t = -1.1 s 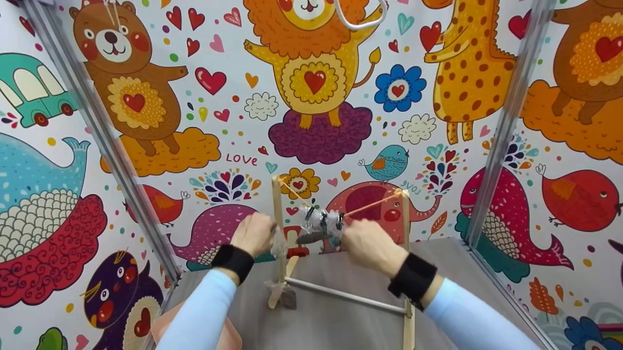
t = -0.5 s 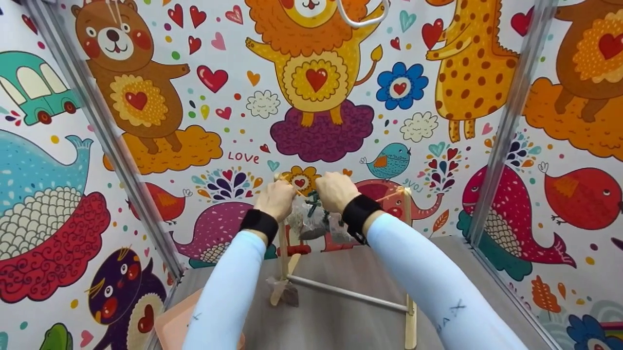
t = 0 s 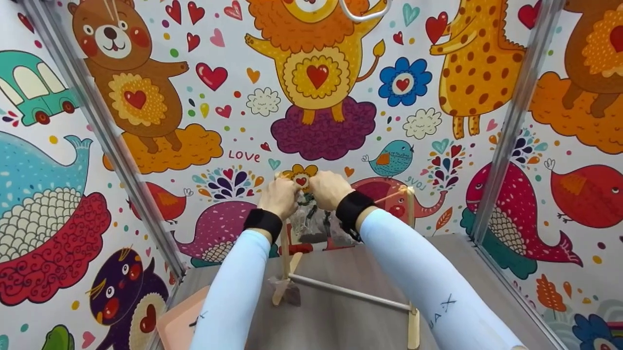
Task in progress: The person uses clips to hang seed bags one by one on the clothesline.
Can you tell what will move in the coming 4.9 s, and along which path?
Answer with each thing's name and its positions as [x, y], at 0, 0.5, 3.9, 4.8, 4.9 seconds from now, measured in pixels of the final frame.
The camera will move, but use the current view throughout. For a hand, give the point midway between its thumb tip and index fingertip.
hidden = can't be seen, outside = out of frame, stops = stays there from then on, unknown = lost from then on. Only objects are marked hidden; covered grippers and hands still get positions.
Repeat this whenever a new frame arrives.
dark green clip: hidden hidden [249, 302] [320, 302] [322, 302]
left hand: [296, 200] [299, 201] [252, 313] [319, 299] [317, 298]
right hand: [317, 198] [315, 204] [348, 318] [329, 313] [331, 314]

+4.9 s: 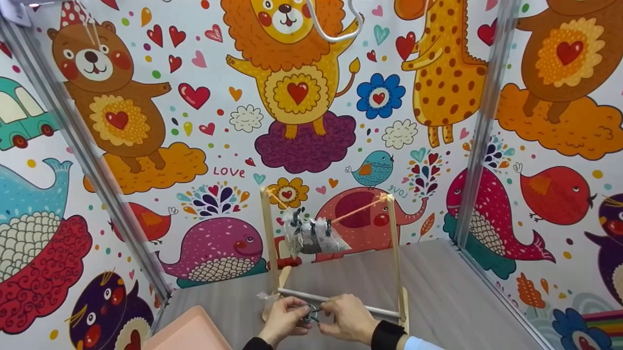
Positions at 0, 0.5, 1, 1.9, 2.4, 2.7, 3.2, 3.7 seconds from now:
clear bag of brown seeds: [268, 305] [278, 308] [295, 297] [337, 271] [342, 234] [342, 231] [343, 238] [340, 239]
dark green clip: [311, 314] [318, 314] [327, 317] [334, 335] [331, 313] [339, 276] [346, 215] [338, 221]
left hand: [307, 310] [269, 298] unknown
right hand: [321, 326] [336, 325] [344, 327] [348, 340] [344, 318] [345, 277] [357, 213] [345, 215]

